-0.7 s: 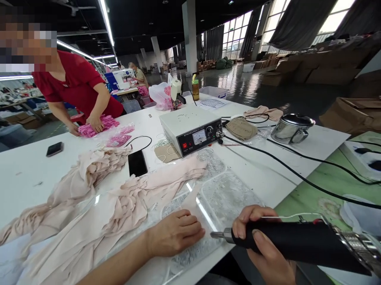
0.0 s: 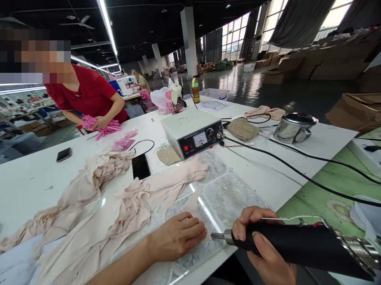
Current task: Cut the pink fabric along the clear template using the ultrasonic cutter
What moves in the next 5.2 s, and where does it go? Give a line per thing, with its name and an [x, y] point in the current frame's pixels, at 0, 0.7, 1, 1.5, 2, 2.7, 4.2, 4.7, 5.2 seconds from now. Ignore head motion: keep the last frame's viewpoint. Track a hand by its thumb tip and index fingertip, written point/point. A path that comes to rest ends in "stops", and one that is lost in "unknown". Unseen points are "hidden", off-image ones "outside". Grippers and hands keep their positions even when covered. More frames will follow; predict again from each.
black handheld ultrasonic cutter: [295, 244] [277, 240] [280, 243] [277, 242] [268, 232] [267, 235] [283, 247] stops
single pale pink fabric piece: [162, 265] [160, 271] [160, 269] [160, 275] [162, 274] [162, 277] [165, 278] [166, 284] [165, 268]
left hand: [200, 239]/[207, 235] [203, 242]/[204, 240] [201, 241]/[203, 237] [202, 242]/[207, 236] [202, 244]/[205, 238] [203, 245]/[206, 240] [199, 248]/[206, 240] [200, 249]/[204, 241] [199, 230]/[205, 234]
right hand: [254, 226]/[255, 224] [246, 228]/[250, 226] [247, 229]/[251, 228] [248, 230]/[253, 230] [246, 223]/[248, 220] [243, 224]/[246, 221] [249, 232]/[253, 230] unknown

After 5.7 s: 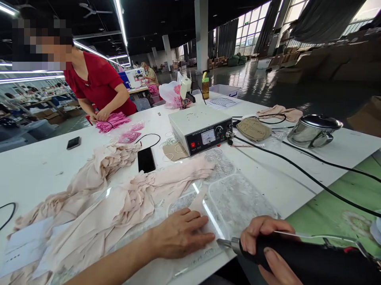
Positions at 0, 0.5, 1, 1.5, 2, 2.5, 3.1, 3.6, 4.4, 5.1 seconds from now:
black handheld ultrasonic cutter: [304, 261] [299, 259] [303, 258] [306, 260] [304, 260] [291, 252] [298, 256] [308, 257] [315, 258] [313, 258]
single pale pink fabric piece: [167, 264] [166, 264] [168, 263] [171, 255] [168, 261] [166, 263] [171, 256] [172, 245] [175, 241] [175, 243]
left hand: [207, 248]/[213, 238] [204, 246]/[209, 238] [203, 238]/[209, 235] [207, 233]/[211, 232] [209, 255]/[213, 237] [209, 259]/[213, 239] [202, 227]/[210, 229] [204, 223]/[208, 226] [204, 218]/[206, 224] [203, 219]/[207, 225]

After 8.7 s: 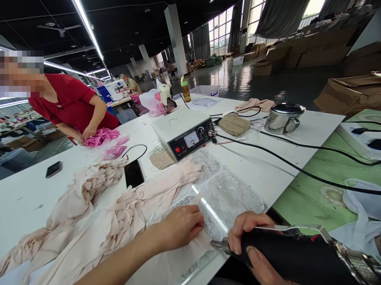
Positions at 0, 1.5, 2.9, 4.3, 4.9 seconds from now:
black handheld ultrasonic cutter: [287, 253] [275, 249] [271, 251] [267, 241] [267, 232]
right hand: [246, 238]/[248, 234] [238, 232]/[239, 228] [242, 242]/[239, 233] [235, 227]/[236, 221] [228, 218]/[233, 220]

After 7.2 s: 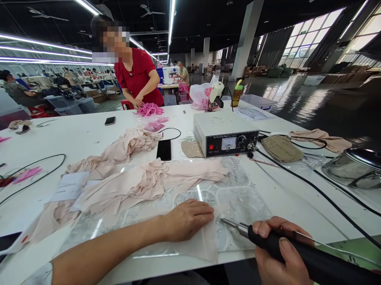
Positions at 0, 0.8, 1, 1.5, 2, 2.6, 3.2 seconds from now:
black handheld ultrasonic cutter: hidden [304, 234] [327, 258] [316, 280] [314, 279] [316, 281] [318, 282]
single pale pink fabric piece: [176, 244] [181, 234] [183, 231] [183, 228] [183, 224] stops
left hand: [205, 223]/[215, 220] [213, 226]/[217, 227] [215, 227]/[214, 228] [217, 226]/[213, 227] [216, 226]/[213, 226] [218, 224]/[215, 224] [218, 223]/[214, 224]

